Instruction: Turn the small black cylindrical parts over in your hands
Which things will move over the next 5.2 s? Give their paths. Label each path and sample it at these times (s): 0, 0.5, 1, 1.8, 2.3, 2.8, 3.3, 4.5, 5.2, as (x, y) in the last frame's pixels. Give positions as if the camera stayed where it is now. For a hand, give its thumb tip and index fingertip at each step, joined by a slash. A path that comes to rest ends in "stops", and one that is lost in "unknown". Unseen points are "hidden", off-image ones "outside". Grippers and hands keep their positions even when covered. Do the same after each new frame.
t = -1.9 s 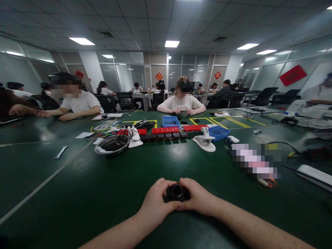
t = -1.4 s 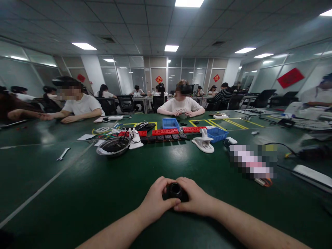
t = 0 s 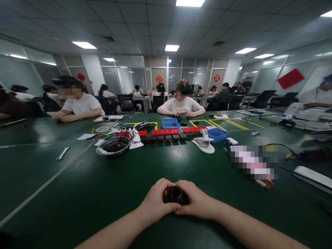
left hand: (181, 207)/(176, 191) (180, 211)/(179, 194) (183, 210)/(177, 194) (179, 210)/(179, 193) (179, 210)/(179, 191) (178, 203)/(173, 190) (179, 204)/(178, 189) (179, 200)/(174, 186) (178, 208)/(179, 190)
right hand: (177, 214)/(175, 193) (184, 214)/(178, 200) (180, 215)/(182, 198) (182, 214)/(176, 198) (182, 210)/(176, 197) (175, 206)/(179, 195) (181, 208)/(177, 196) (174, 205)/(177, 191) (180, 211)/(178, 200)

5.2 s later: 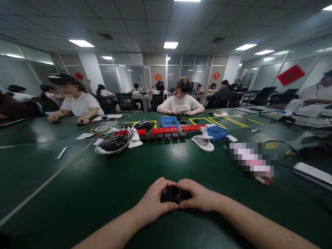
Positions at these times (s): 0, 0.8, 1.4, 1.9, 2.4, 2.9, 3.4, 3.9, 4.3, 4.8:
right hand: (179, 209)/(177, 198) (176, 211)/(172, 191) (180, 210)/(176, 196) (177, 210)/(179, 195) (181, 213)/(175, 196) (181, 210)/(175, 197) (175, 207)/(179, 192) (181, 212)/(176, 197) (180, 211)/(176, 197) (176, 210)/(179, 195)

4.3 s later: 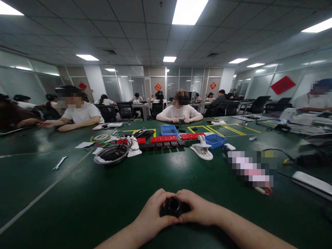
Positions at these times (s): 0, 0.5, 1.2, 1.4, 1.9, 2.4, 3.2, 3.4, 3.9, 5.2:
left hand: (176, 221)/(178, 200) (178, 220)/(175, 200) (178, 216)/(178, 196) (177, 216)/(178, 196) (177, 218)/(177, 198) (177, 212)/(173, 197) (176, 218)/(177, 198) (179, 220)/(177, 201) (175, 212)/(173, 197) (177, 213)/(174, 197)
right hand: (179, 224)/(175, 210) (175, 223)/(178, 206) (178, 220)/(176, 207) (179, 221)/(176, 208) (179, 223)/(178, 208) (171, 220)/(174, 200) (180, 221)/(175, 207) (180, 223)/(178, 207) (172, 218)/(174, 202) (175, 220)/(180, 205)

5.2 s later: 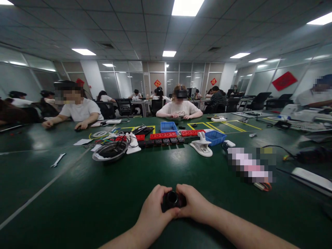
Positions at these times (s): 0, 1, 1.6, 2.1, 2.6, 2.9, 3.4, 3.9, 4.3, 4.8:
left hand: (176, 209)/(173, 194) (177, 214)/(178, 195) (177, 210)/(173, 194) (176, 219)/(178, 199) (176, 218)/(178, 199) (179, 221)/(177, 201) (176, 210)/(171, 194) (178, 221)/(178, 200) (176, 221)/(177, 200) (178, 213)/(173, 198)
right hand: (174, 217)/(179, 202) (177, 219)/(177, 204) (173, 214)/(177, 201) (180, 223)/(176, 207) (181, 220)/(174, 206) (180, 223)/(179, 207) (172, 215)/(176, 201) (180, 225)/(177, 207) (181, 222)/(176, 209) (174, 217)/(177, 201)

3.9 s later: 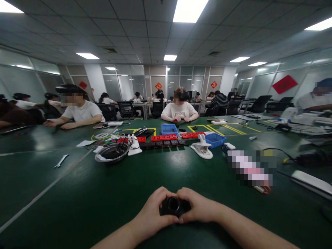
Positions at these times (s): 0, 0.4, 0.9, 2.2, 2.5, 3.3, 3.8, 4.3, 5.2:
black threaded cylindrical body: (174, 205) (174, 205) (174, 202) (173, 209) (169, 203) (166, 197) (180, 216) (274, 222) hidden
black ring nut: (174, 205) (174, 205) (174, 202) (176, 206) (183, 186) (181, 191) stops
left hand: (178, 221)/(178, 201) (176, 221)/(178, 200) (179, 213)/(173, 199) (178, 222)/(175, 205) (174, 212)/(171, 200) (170, 204)/(167, 194) (177, 236)/(177, 221) (181, 241)/(183, 221) (181, 237)/(173, 236)
right hand: (180, 225)/(177, 208) (182, 223)/(177, 209) (175, 217)/(177, 202) (172, 223)/(168, 199) (181, 194)/(182, 178) (183, 196)/(182, 187) (179, 237)/(180, 217) (267, 230)/(268, 219) unknown

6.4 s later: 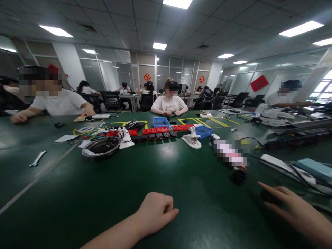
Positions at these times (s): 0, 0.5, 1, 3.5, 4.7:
black ring nut: hidden (257, 173) (248, 180) (243, 176) (243, 176)

